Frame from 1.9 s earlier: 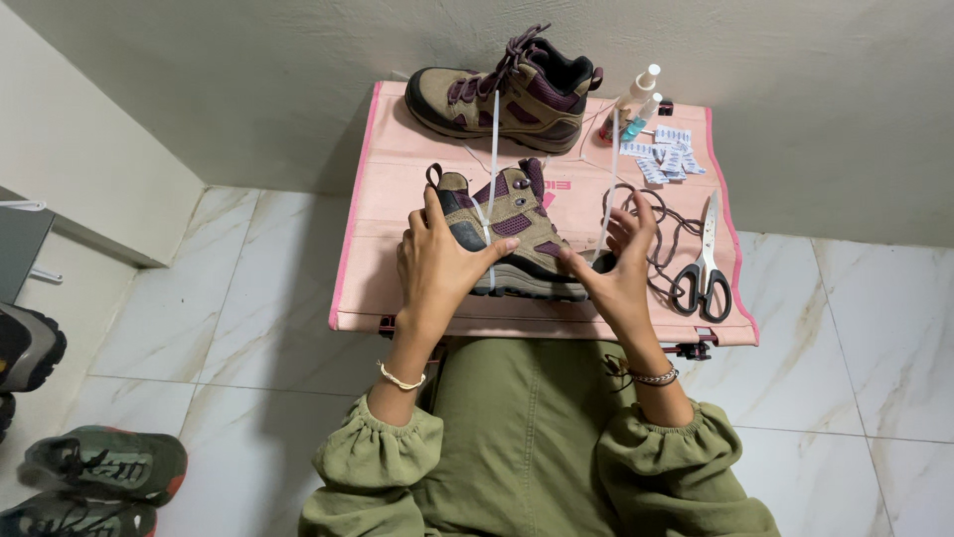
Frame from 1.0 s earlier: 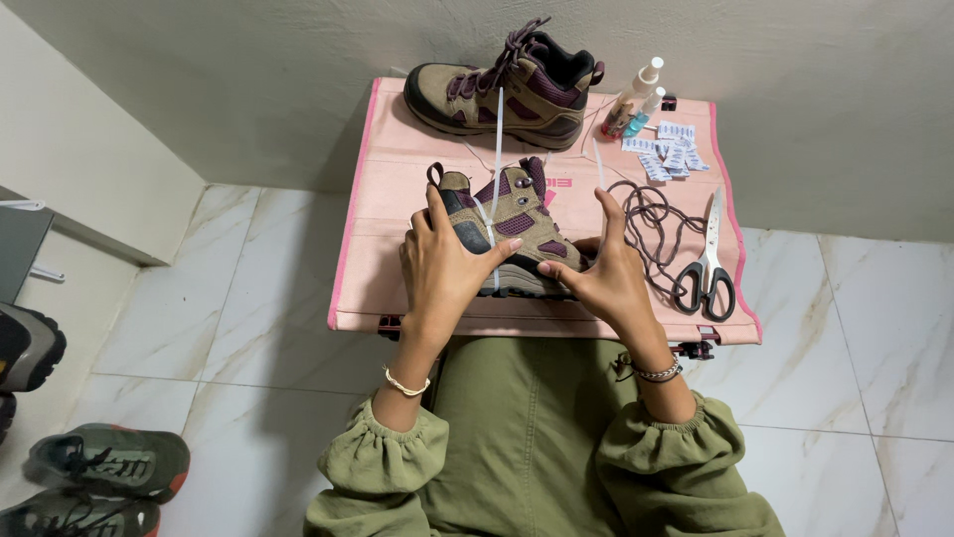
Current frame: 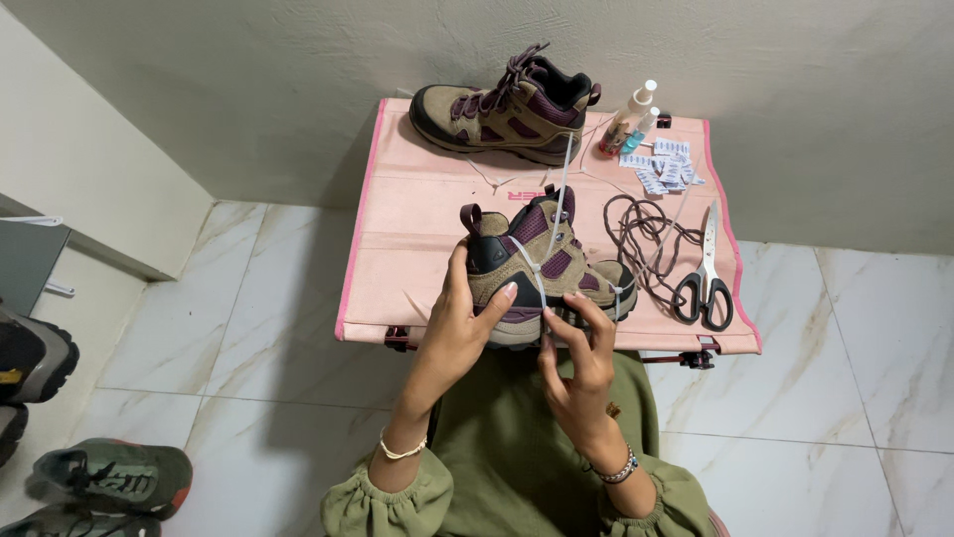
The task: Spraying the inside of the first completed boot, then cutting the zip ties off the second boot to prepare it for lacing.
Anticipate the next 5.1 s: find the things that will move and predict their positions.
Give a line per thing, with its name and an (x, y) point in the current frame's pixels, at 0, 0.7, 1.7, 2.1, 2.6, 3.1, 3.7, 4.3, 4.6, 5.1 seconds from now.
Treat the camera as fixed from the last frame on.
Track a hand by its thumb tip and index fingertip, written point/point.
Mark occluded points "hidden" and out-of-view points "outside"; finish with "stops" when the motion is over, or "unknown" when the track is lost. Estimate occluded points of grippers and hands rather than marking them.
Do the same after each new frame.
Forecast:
tan and purple hiking boot with zip ties: (540, 274) (541, 284) (563, 296) (558, 306) (557, 327) (550, 308) (527, 273) (539, 231) (535, 231) (532, 226)
left hand: (517, 293)/(474, 244) (530, 340)/(472, 255) (568, 319)/(434, 205) (560, 318)/(406, 243) (561, 351)/(379, 292) (540, 345)/(479, 269) (516, 252)/(448, 236) (586, 273)/(496, 234) (571, 277)/(477, 235) (565, 274)/(472, 234)
right hand: (549, 342)/(547, 321) (554, 365)/(557, 338) (634, 323)/(624, 273) (622, 332)/(600, 292) (629, 358)/(610, 298) (651, 253)/(613, 242) (590, 294)/(573, 240) (572, 256)/(586, 219) (589, 256)/(566, 242) (561, 291)/(563, 237)

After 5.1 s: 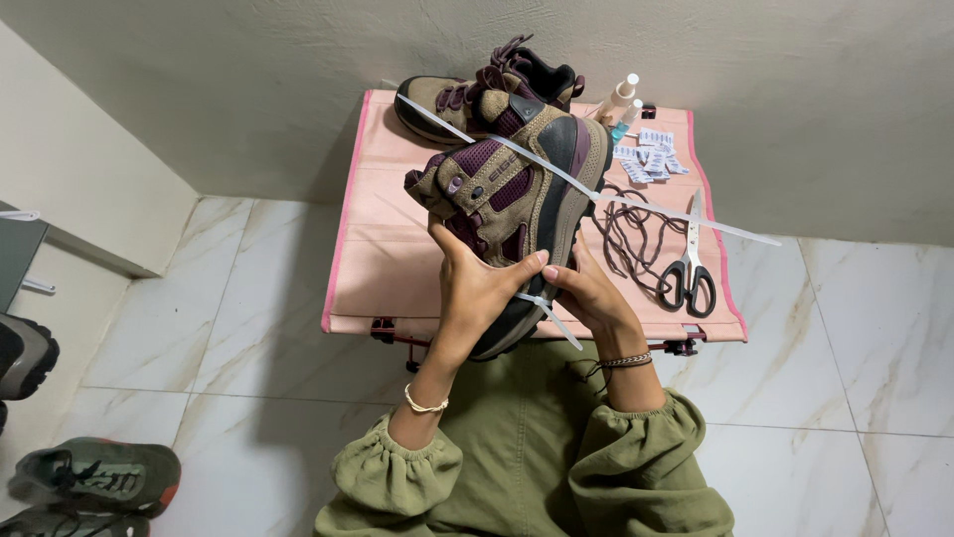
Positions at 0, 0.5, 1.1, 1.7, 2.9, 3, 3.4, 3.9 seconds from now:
tan and purple hiking boot with zip ties: (514, 213) (540, 210) (528, 211) (523, 211) (539, 233) stops
left hand: (546, 260)/(454, 222) (544, 285)/(465, 215) (558, 317)/(479, 230) (556, 283)/(464, 207) (534, 248)/(415, 180) (571, 244)/(457, 149) (576, 237)/(476, 139) (567, 238)/(490, 162)
right hand: (545, 278)/(547, 225) (594, 236)/(566, 232) (587, 231)/(554, 227) (553, 283)/(556, 243) (572, 252)/(557, 213) (572, 258)/(561, 210) (573, 265)/(559, 225) (564, 260)/(555, 245)

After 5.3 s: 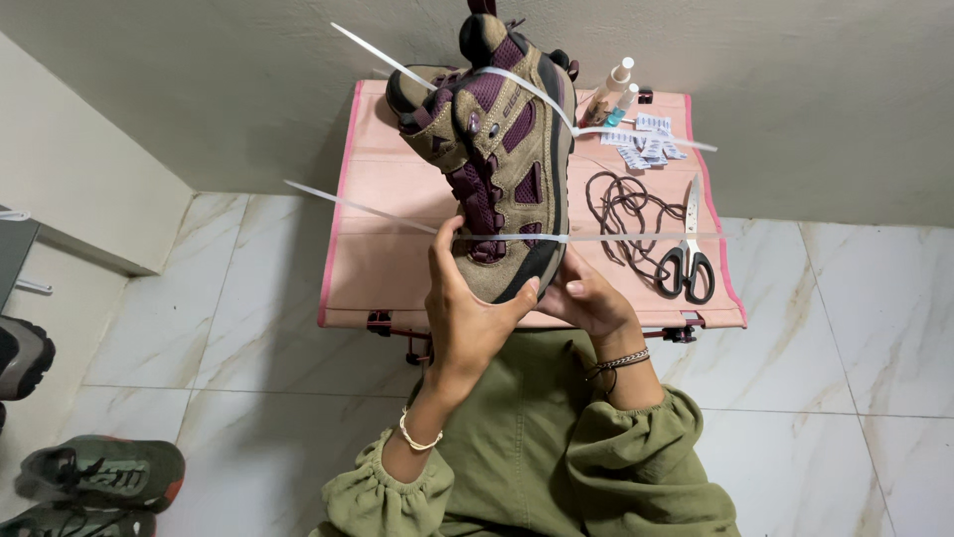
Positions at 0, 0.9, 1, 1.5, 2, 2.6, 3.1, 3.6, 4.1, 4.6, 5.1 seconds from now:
tan and purple hiking boot with zip ties: (507, 167) (513, 157) (519, 159) (568, 172) (483, 182) (445, 181) (445, 179) (489, 190) (478, 258) (464, 263) (478, 238)
left hand: (533, 291)/(459, 218) (543, 298)/(465, 219) (543, 299)/(469, 218) (528, 272)/(465, 219) (495, 226)/(455, 185) (477, 258)/(441, 226) (489, 255)/(438, 213) (506, 223)/(424, 194) (489, 230)/(532, 244) (494, 259)/(519, 299) (513, 303)/(545, 320)
right hand: (566, 298)/(537, 240) (559, 283)/(541, 242) (578, 253)/(540, 212) (599, 203)/(541, 232) (593, 200)/(537, 222) (570, 273)/(588, 198) (565, 269)/(582, 196) (539, 282)/(542, 220) (548, 238)/(571, 177) (547, 229)/(547, 167) (539, 202)/(551, 207)

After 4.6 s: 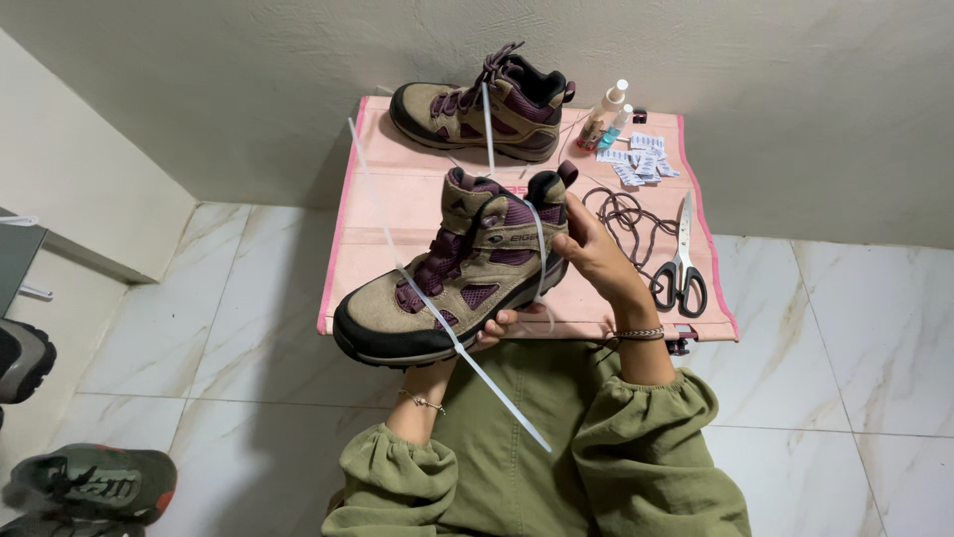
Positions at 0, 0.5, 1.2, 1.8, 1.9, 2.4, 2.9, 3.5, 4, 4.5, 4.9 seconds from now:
tan and purple hiking boot with zip ties: (465, 276) (479, 252) (479, 264) (486, 265) (487, 265) (485, 267) (484, 273) (481, 259) (471, 261) stops
black-handled scissors: (681, 260) (681, 260) (681, 260) (683, 257) (684, 259) (687, 243) (602, 238) (599, 240) (605, 236) (597, 287) (589, 238)
left hand: (494, 273)/(518, 312) (512, 316)/(543, 333) (550, 285)/(535, 277) (550, 281)/(540, 280) (552, 280)/(540, 281) (553, 299)/(534, 278) (550, 307)/(522, 276) (542, 291)/(528, 268) (527, 293)/(513, 258) (518, 284)/(499, 245) (522, 294)/(479, 223)
right hand: (547, 244)/(547, 184) (539, 218)/(550, 223) (548, 232)/(557, 246) (679, 269)/(688, 267) (687, 278)/(700, 280) (685, 273)/(704, 259) (564, 276)/(589, 244) (557, 258)/(581, 253) (579, 257)/(597, 244) (607, 316)/(588, 306) (540, 278)/(577, 246)

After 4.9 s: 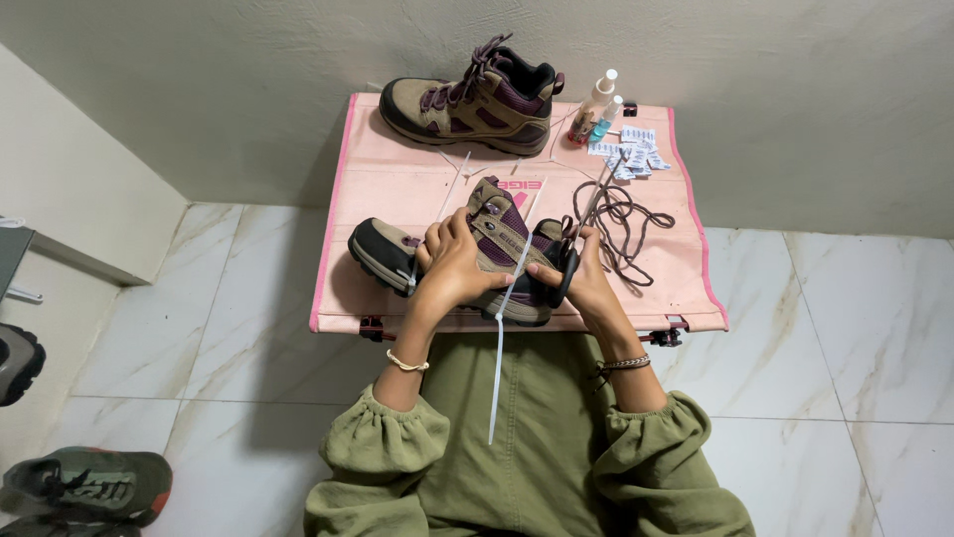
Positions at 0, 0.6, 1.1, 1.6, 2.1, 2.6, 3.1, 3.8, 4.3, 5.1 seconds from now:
black-handled scissors: (577, 231) (573, 231) (572, 237) (591, 301) (601, 316) (612, 320) (611, 321) (600, 307) (593, 308) (585, 301)
left hand: (513, 289)/(468, 219) (529, 282)/(463, 212) (529, 290)/(465, 216) (525, 292)/(465, 221) (522, 296)/(465, 223) (521, 295)/(502, 284) (508, 309)/(499, 296) (506, 287)/(499, 284) (517, 290)/(510, 284) (520, 288)/(514, 281)
right hand: (530, 273)/(567, 240) (529, 278)/(568, 239) (532, 284)/(566, 243) (612, 335)/(585, 327) (645, 331)/(587, 335) (650, 311)/(598, 355) (648, 310)/(598, 363) (633, 297)/(591, 344) (616, 346)/(598, 345) (600, 338)/(587, 326)

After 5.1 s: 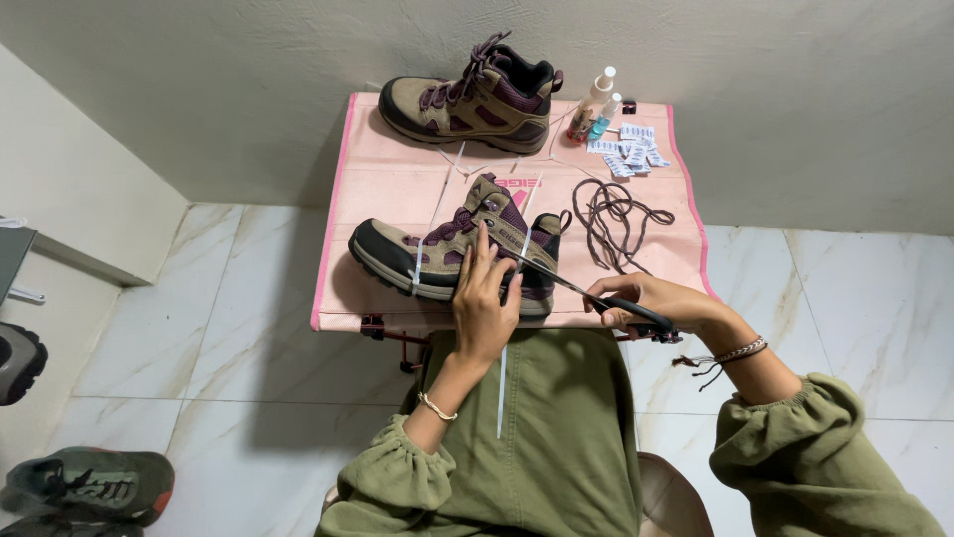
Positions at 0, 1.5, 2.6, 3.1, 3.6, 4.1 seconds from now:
tan and purple hiking boot with zip ties: (459, 257) (475, 233) stops
left hand: (520, 284)/(515, 278) (465, 226)/(399, 194) (630, 320)/(615, 337) (607, 323)/(600, 339) (619, 326)/(588, 337) (533, 282)/(531, 260)
right hand: (600, 333)/(588, 322) (571, 328)/(590, 357) (572, 323)/(589, 345) (571, 324)/(589, 345) (577, 323)/(594, 345) (587, 297)/(578, 349)

